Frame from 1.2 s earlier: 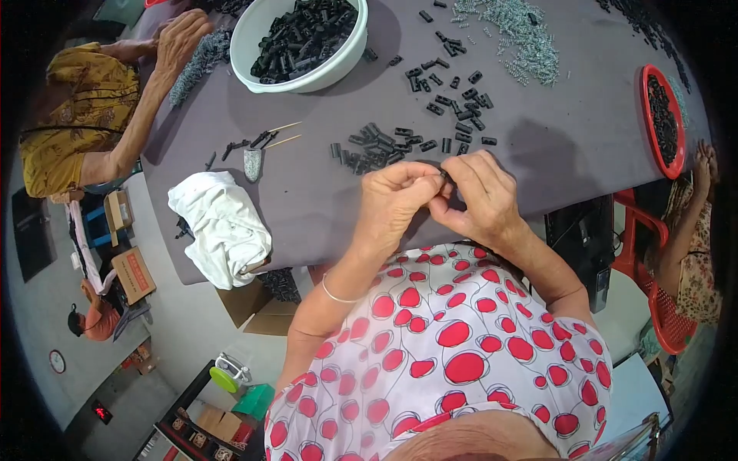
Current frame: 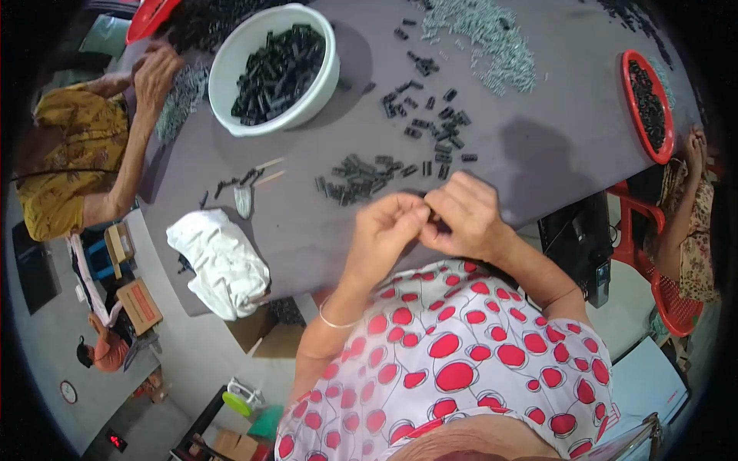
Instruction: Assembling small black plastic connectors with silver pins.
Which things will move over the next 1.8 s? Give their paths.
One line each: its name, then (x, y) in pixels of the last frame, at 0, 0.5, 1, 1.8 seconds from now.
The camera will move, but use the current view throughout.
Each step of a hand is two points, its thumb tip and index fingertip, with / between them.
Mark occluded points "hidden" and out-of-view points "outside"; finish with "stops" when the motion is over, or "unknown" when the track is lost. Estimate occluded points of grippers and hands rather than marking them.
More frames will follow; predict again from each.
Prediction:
left hand: (414, 210)/(422, 212) (307, 135)/(297, 127) (371, 170)/(366, 156) (409, 189)/(419, 178)
right hand: (430, 216)/(434, 207) (480, 138)/(480, 127) (466, 135)/(468, 126) (435, 200)/(432, 175)

